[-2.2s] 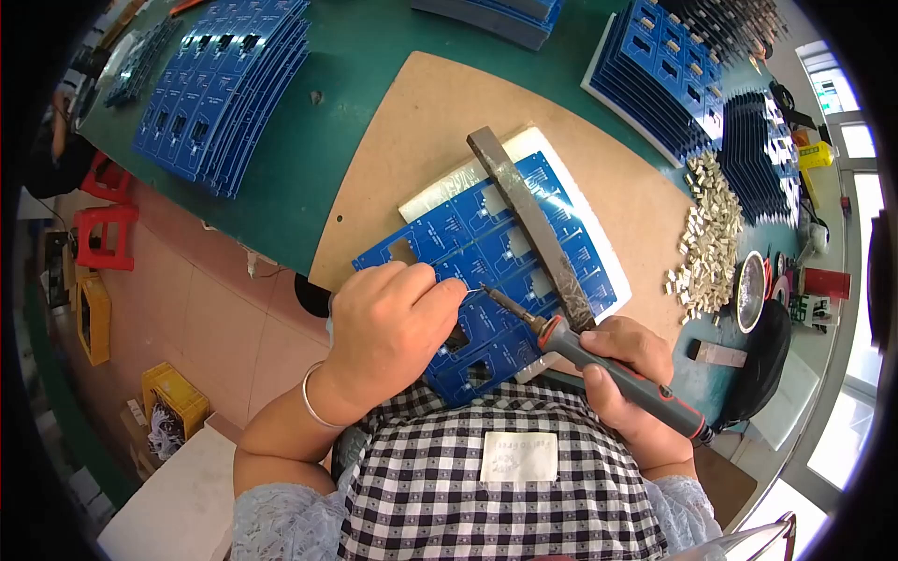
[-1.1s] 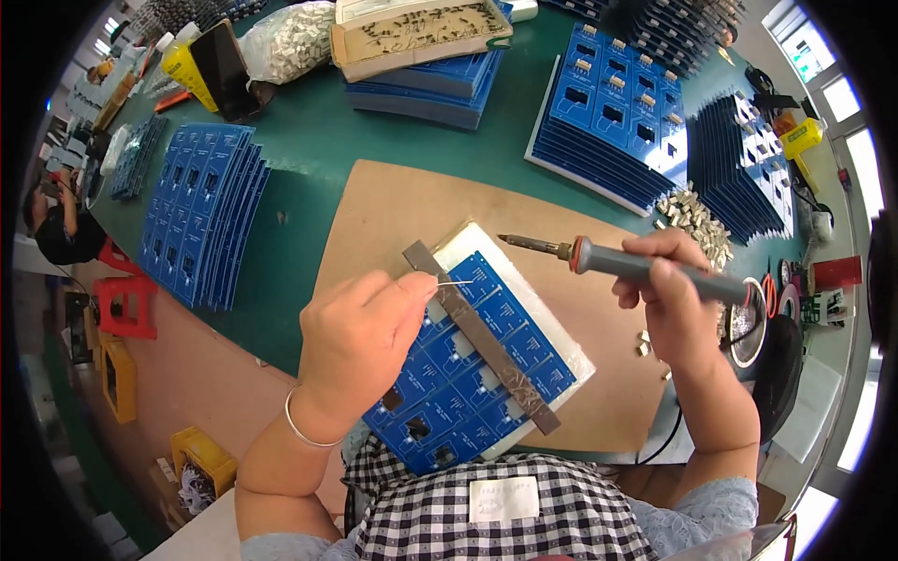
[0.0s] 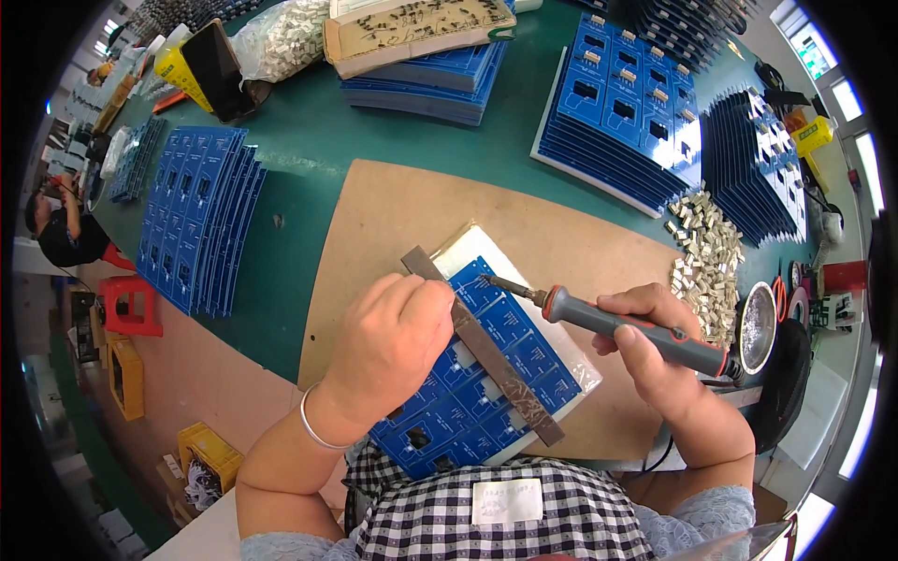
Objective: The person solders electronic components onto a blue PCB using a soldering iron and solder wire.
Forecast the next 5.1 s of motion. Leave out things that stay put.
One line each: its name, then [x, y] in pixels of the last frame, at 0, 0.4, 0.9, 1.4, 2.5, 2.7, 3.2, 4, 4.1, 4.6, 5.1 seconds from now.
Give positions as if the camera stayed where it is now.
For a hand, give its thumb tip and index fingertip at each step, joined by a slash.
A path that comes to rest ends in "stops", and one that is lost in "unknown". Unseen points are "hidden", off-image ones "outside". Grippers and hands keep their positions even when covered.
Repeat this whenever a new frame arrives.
gray and orange soldering iron: [596, 320] [598, 326] [597, 333] [599, 344] [600, 354] [592, 348] [639, 339] [611, 351] [623, 352] [625, 364] [617, 362]
thin solder wire: [466, 283] [469, 286] [482, 291] [477, 306] [478, 311] [478, 307] [477, 301] [448, 297] [455, 305] [491, 321] [497, 321]
left hand: [438, 303]/[440, 299] [443, 305]/[446, 302] [454, 308]/[462, 297] [445, 308]/[449, 302] [449, 312]/[459, 304] [447, 308]/[454, 302] [451, 317]/[462, 298] [420, 304]/[418, 305] [426, 311]/[424, 312] [454, 327]/[459, 331] [462, 326]/[468, 328]
right hand: [612, 333]/[602, 307] [612, 338]/[604, 312] [610, 353]/[605, 321] [609, 364]/[604, 329] [610, 373]/[604, 338] [605, 366]/[598, 331] [651, 362]/[648, 331] [622, 364]/[614, 340] [641, 368]/[632, 341] [643, 382]/[634, 351] [635, 376]/[626, 348]

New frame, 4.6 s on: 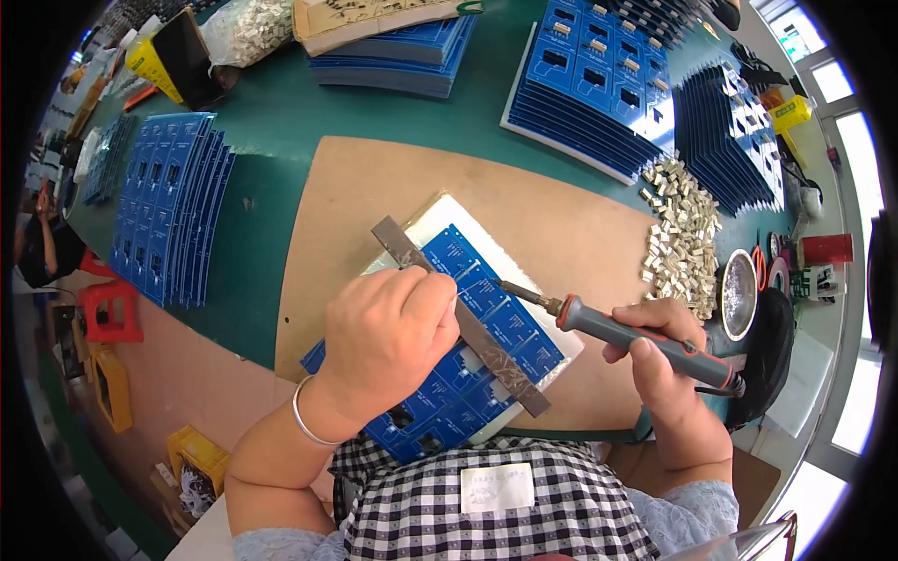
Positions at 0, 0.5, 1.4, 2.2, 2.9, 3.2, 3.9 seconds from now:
gray and orange soldering iron: [608, 328] [599, 327] [617, 335] [604, 332] [601, 312] [613, 321] [626, 338]
left hand: [430, 299]/[435, 302] [438, 298]/[444, 299] [456, 324]/[462, 317] [456, 334]/[469, 318] [463, 328]/[471, 320] [461, 327]/[470, 320] [452, 329]/[464, 318]
right hand: [628, 345]/[616, 315] [619, 340]/[607, 313] [632, 347]/[620, 322] [624, 342]/[610, 319] [622, 315]/[607, 301] [634, 323]/[617, 311] [659, 343]/[634, 325]

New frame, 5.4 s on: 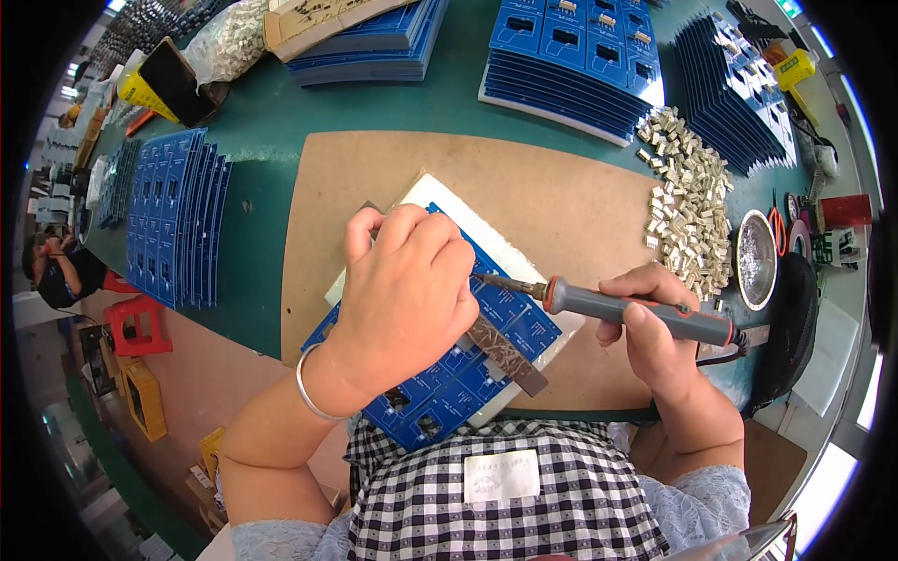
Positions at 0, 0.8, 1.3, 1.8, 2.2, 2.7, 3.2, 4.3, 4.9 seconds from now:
gray and orange soldering iron: [600, 306] [644, 328] [632, 329] [626, 328] [623, 322] [627, 326] [622, 318] [676, 337] [668, 357]
thin solder wire: hidden hidden hidden hidden hidden [495, 294] [499, 292] [505, 362] [512, 356]
left hand: [446, 281]/[450, 281] [463, 314]/[466, 313] [477, 319]/[490, 310] [479, 317]/[488, 316] [476, 308]/[486, 309] [465, 306]/[478, 303] [481, 293]/[485, 296] [461, 373]/[470, 378] [497, 364]/[521, 343]
right hand: [621, 306]/[605, 294] [677, 334]/[655, 315] [651, 329]/[634, 315] [645, 330]/[628, 317] [642, 323]/[626, 313] [646, 327]/[634, 314] [639, 321]/[623, 308] [698, 400]/[684, 325] [706, 369]/[676, 343]

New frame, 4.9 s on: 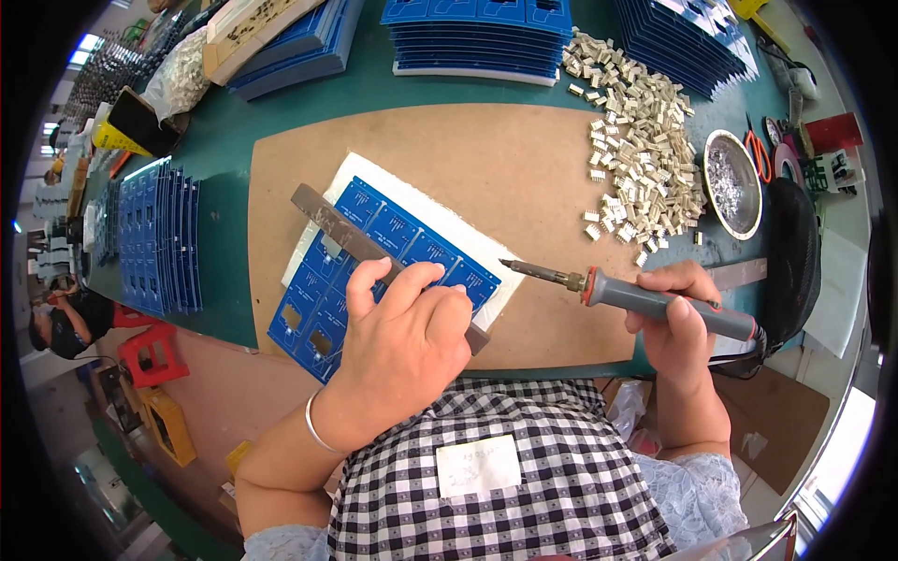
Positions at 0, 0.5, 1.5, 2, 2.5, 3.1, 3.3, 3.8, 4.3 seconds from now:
gray and orange soldering iron: [631, 297] [615, 309] [608, 307] [602, 321] [605, 320] [605, 319] [605, 319] [602, 318] [632, 309]
left hand: [444, 325]/[461, 299] [419, 323]/[424, 322] [424, 322]/[426, 319] [450, 334]/[459, 327] unknown
right hand: [677, 305]/[642, 281] [649, 308]/[621, 294] [639, 302]/[612, 292] [632, 344]/[609, 308] [637, 322]/[612, 307] [636, 318]/[610, 304] [637, 318]/[609, 304] [633, 321]/[610, 304] [669, 330]/[644, 297]

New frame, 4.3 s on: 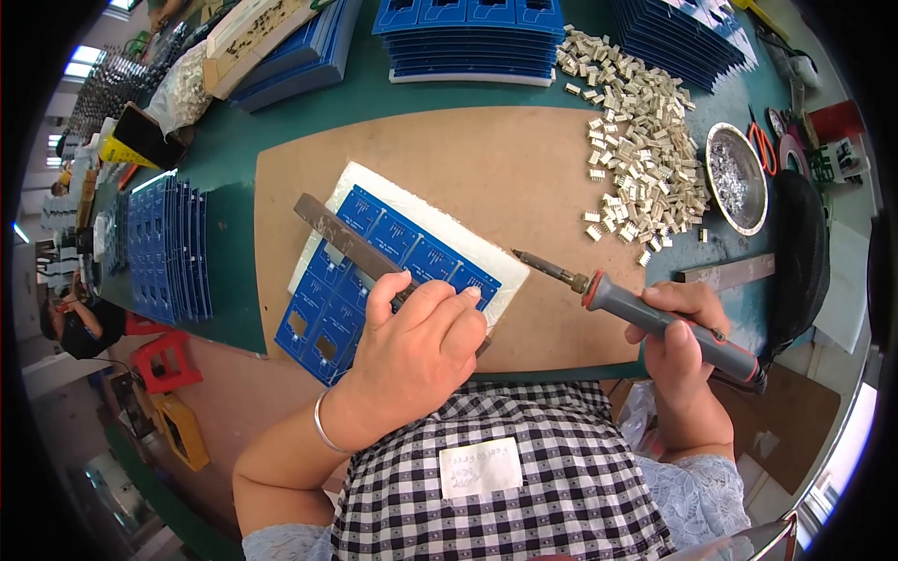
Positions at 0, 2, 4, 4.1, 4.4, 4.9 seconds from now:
gray and orange soldering iron: [634, 310] [610, 333] [573, 306] [573, 306] [572, 303] [568, 298]
right hand: [671, 331]/[647, 297] [640, 343]/[615, 320] [598, 319]/[582, 290] [598, 319]/[582, 289] [595, 315]/[581, 289] [591, 306]/[574, 281]

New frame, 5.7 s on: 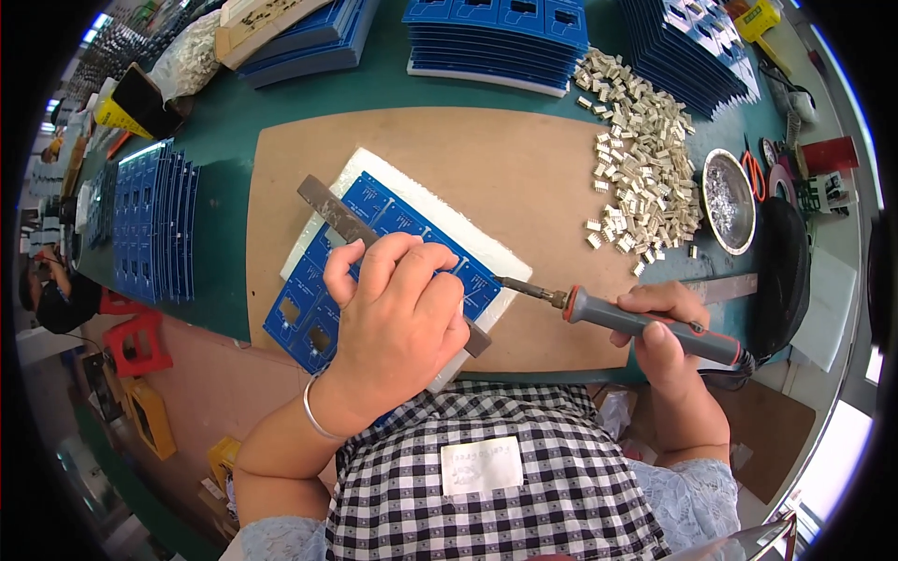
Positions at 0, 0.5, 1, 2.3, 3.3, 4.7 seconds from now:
gray and orange soldering iron: [617, 320] [606, 314] [602, 310] [608, 309] [752, 240] [734, 293]
blue circuit board panel: [379, 290] [379, 290] [379, 290] [379, 290] [379, 290] [120, 263]
flat metal bar: [391, 264] [391, 264] [391, 264] [391, 264] [391, 264] [568, 232]
left hand: [440, 300]/[443, 307] [444, 293]/[448, 296] [444, 285]/[446, 288] [239, 308]/[232, 298] [249, 363]/[278, 374] [151, 316]/[168, 332]
right hand: [644, 330]/[623, 306] [629, 325]/[606, 302] [626, 322]/[603, 299] [643, 317]/[622, 294] [762, 281]/[745, 279] [569, 235]/[568, 184]

